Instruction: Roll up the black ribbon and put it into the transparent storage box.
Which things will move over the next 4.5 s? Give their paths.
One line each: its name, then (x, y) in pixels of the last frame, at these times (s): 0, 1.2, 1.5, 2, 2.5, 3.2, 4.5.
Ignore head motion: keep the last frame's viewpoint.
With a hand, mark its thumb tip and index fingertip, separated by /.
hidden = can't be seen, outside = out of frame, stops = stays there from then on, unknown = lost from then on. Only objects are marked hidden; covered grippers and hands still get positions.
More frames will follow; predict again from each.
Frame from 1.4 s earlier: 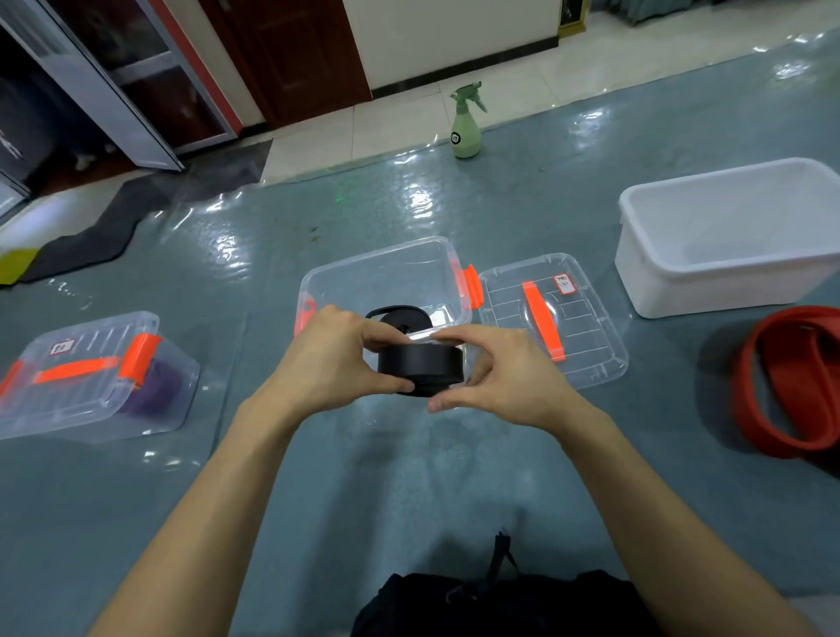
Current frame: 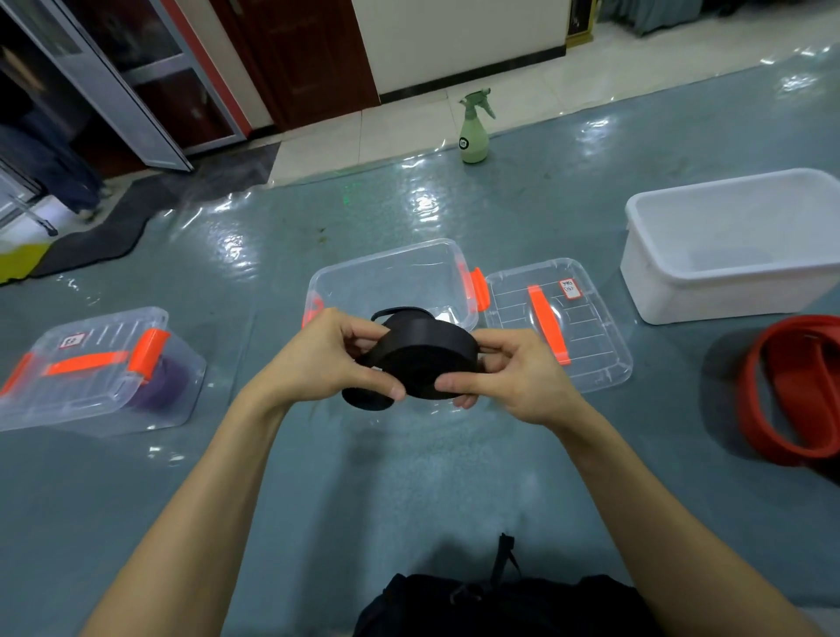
black ribbon: (423, 356) (410, 345) (395, 321) (387, 292) (402, 321) (410, 328) (404, 324)
transparent lid with orange handle: (553, 326) (553, 326) (553, 326) (553, 326) (553, 326) (552, 322) (390, 277)
left hand: (405, 398)/(402, 361) (367, 325)/(368, 327) (364, 322)/(364, 299) (373, 284)/(369, 269) (398, 321)/(386, 309) (402, 325)/(378, 328) (308, 282)/(290, 266)
right hand: (439, 383)/(441, 346) (413, 351)/(412, 355) (385, 328)/(396, 333) (384, 330)/(417, 284) (401, 345)/(425, 303) (520, 281)/(513, 276) (465, 260)/(470, 273)

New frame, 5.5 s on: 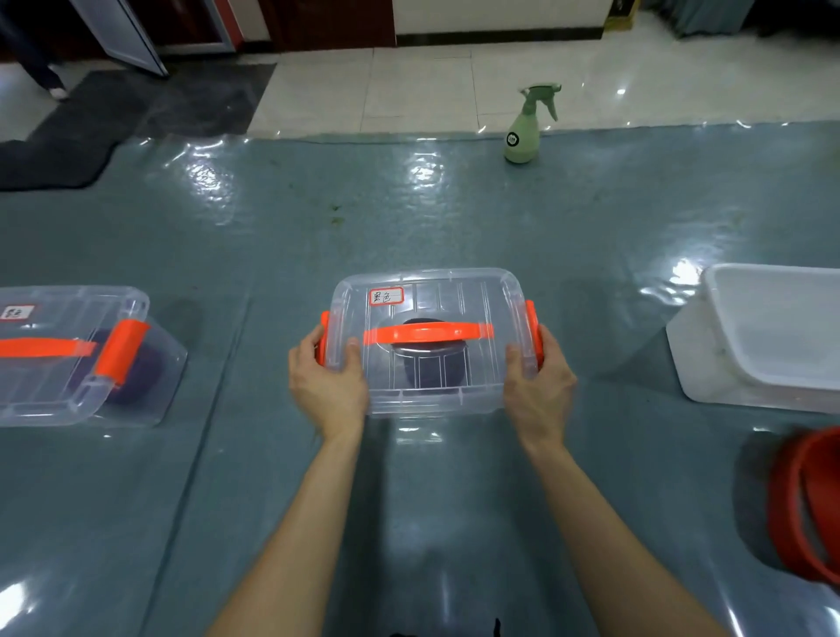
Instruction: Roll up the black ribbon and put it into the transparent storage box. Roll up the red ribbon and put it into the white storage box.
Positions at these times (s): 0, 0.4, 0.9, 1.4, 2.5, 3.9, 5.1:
transparent lid with orange handle: (428, 336) (430, 341) (438, 348) (571, 381) stops
red ribbon: (808, 506) (808, 506) (808, 506) (808, 506) (706, 450) (653, 378) outside
left hand: (352, 343)/(326, 329) (356, 345)/(341, 330) (372, 352)/(346, 328) (686, 527)/(680, 470) (588, 450)/(575, 425) (716, 502)/(685, 388) unknown
right hand: (517, 346)/(533, 318) (526, 355)/(530, 325) (529, 365)/(534, 357) (825, 528)/outside outside outside unknown

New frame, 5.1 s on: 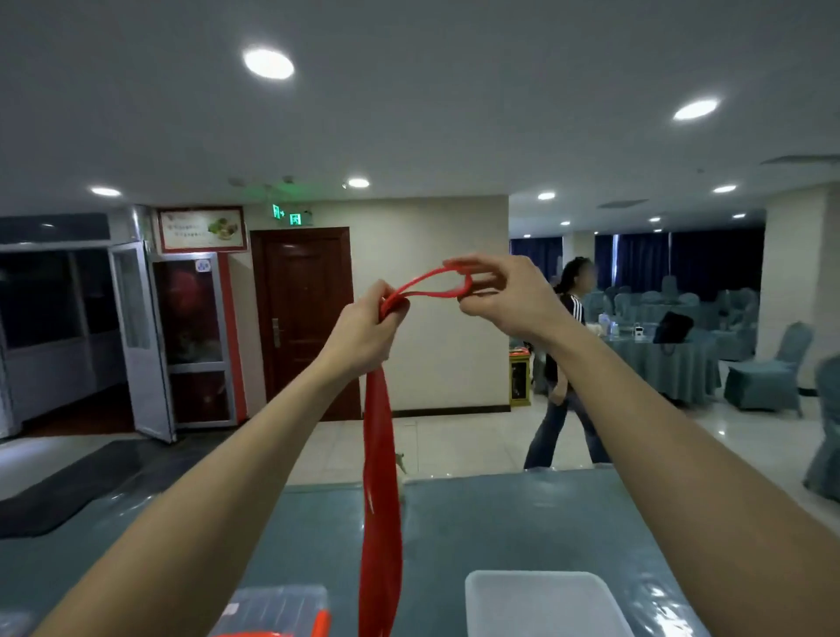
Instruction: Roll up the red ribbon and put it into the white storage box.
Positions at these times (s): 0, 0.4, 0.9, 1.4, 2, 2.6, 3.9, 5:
red ribbon: (382, 433) (439, 452) (564, 617) outside outside outside (657, 634) outside
left hand: (407, 303)/(400, 312) (480, 361)/(480, 349) (576, 525)/(567, 501) (606, 614)/(588, 572) outside outside/(611, 614) outside/(626, 584) outside
right hand: (457, 304)/(447, 267) (522, 351)/(510, 366) (578, 468)/(594, 483) (622, 573)/(634, 598) outside outside/(640, 626) outside/(629, 602) outside/(618, 625)

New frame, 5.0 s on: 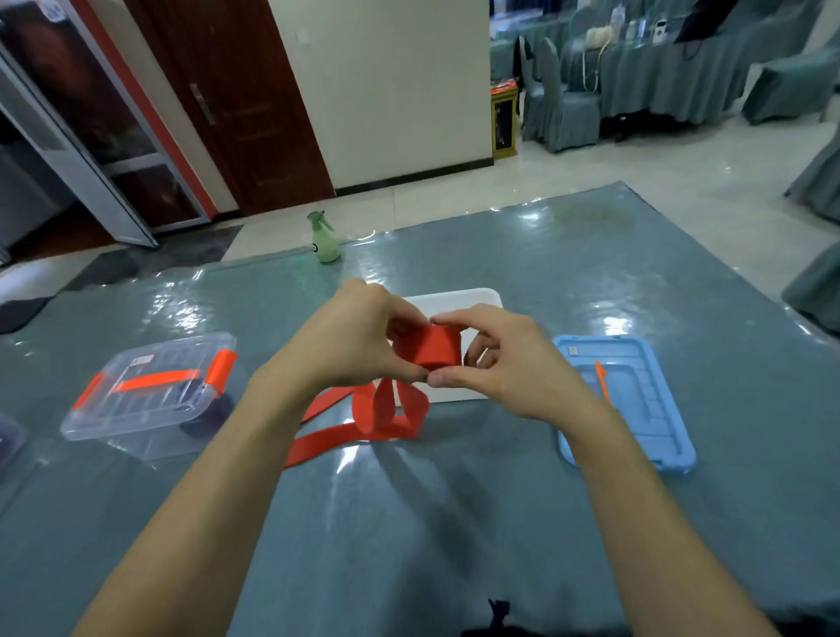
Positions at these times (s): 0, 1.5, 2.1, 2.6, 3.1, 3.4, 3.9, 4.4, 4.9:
red ribbon: (425, 352) (418, 332) (420, 302) (409, 344) (416, 368) (432, 388) (413, 401) (322, 254) (229, 119)
left hand: (433, 374)/(430, 336) (409, 352)/(409, 313) (420, 320)/(410, 276) (404, 377)/(406, 313) (406, 408)/(412, 350) (425, 414)/(406, 393) (403, 427)/(400, 401) (302, 300)/(301, 250) (216, 168)/(229, 119)
right hand: (430, 378)/(436, 320) (421, 353)/(428, 298) (438, 307)/(438, 293) (413, 353)/(419, 324) (415, 389)/(427, 354) (428, 417)/(435, 366) (402, 428)/(406, 378) (309, 264)/(335, 244) (190, 100)/(240, 97)

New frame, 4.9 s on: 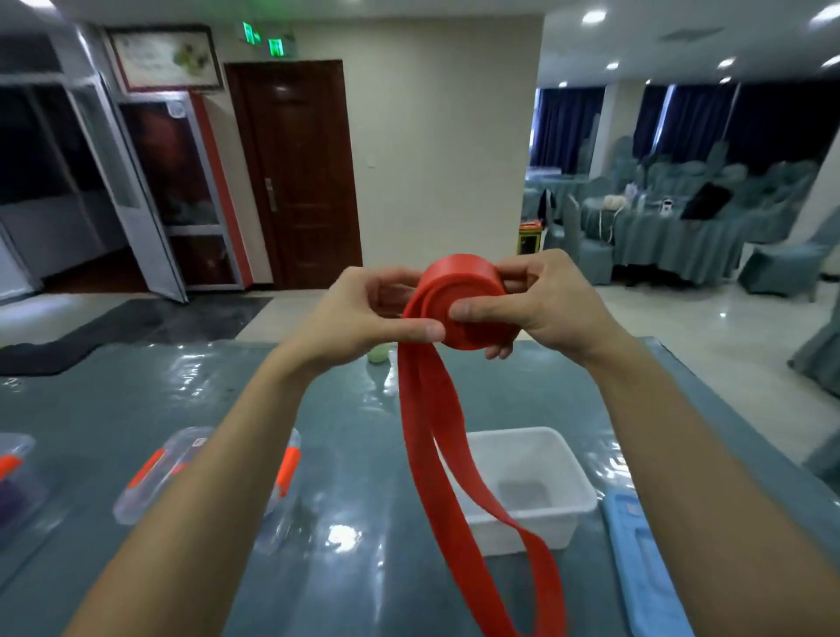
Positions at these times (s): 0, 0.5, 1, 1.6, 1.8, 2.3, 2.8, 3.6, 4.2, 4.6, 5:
red ribbon: (455, 306) (458, 386) (446, 425) (445, 400) (445, 426) (444, 447) (444, 451) (466, 489) (458, 508) (432, 528) (444, 511)
left hand: (434, 339)/(439, 297) (454, 410)/(436, 374) (440, 447)/(432, 404) (435, 432)/(430, 396) (442, 454)/(429, 423) (431, 475)/(429, 428) (432, 488)/(430, 440) outside/(369, 610) (261, 575)/(255, 550) (345, 619)/(332, 552) (437, 537)/(436, 500)
right hand: (455, 303)/(462, 289) (465, 397)/(458, 366) (444, 441)/(444, 403) (448, 406)/(449, 378) (448, 439)/(450, 410) (445, 466)/(455, 445) (440, 471)/(449, 438) (455, 497)/(470, 477) (452, 518)/(469, 496) (418, 544)/(446, 526) (433, 537)/(457, 510)

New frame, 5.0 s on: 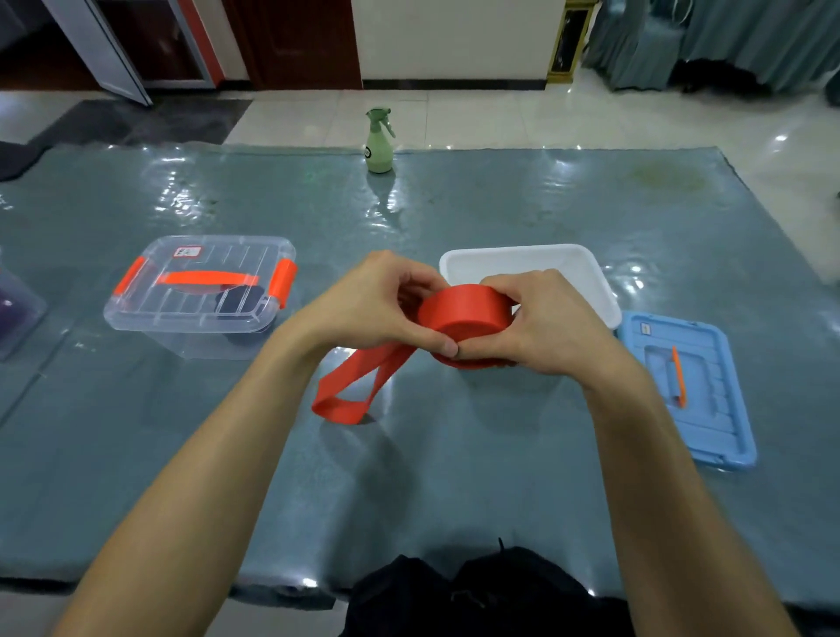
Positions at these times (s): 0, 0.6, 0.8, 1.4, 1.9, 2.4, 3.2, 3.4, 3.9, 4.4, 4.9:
red ribbon: (462, 324) (518, 336) (552, 332) (638, 337) (671, 307) (609, 341) (583, 352) (596, 347) (597, 339) (602, 337) (633, 321)
left hand: (453, 351)/(452, 314) (504, 351)/(489, 317) (538, 346)/(520, 311) (632, 364)/(632, 305) (642, 341)/(634, 290) (603, 364)/(590, 304) (571, 372)/(567, 326) (579, 384)/(589, 305) (571, 367)/(557, 326) (590, 363)/(581, 309) (621, 347)/(584, 305)
right hand: (450, 350)/(477, 324) (523, 364)/(531, 330) (549, 364)/(562, 335) (639, 364)/(649, 338) (688, 342)/(677, 299) (609, 367)/(617, 336) (569, 394)/(581, 357) (600, 377)/(609, 350) (614, 389)/(608, 297) (605, 360)/(611, 333) (650, 350)/(637, 295)

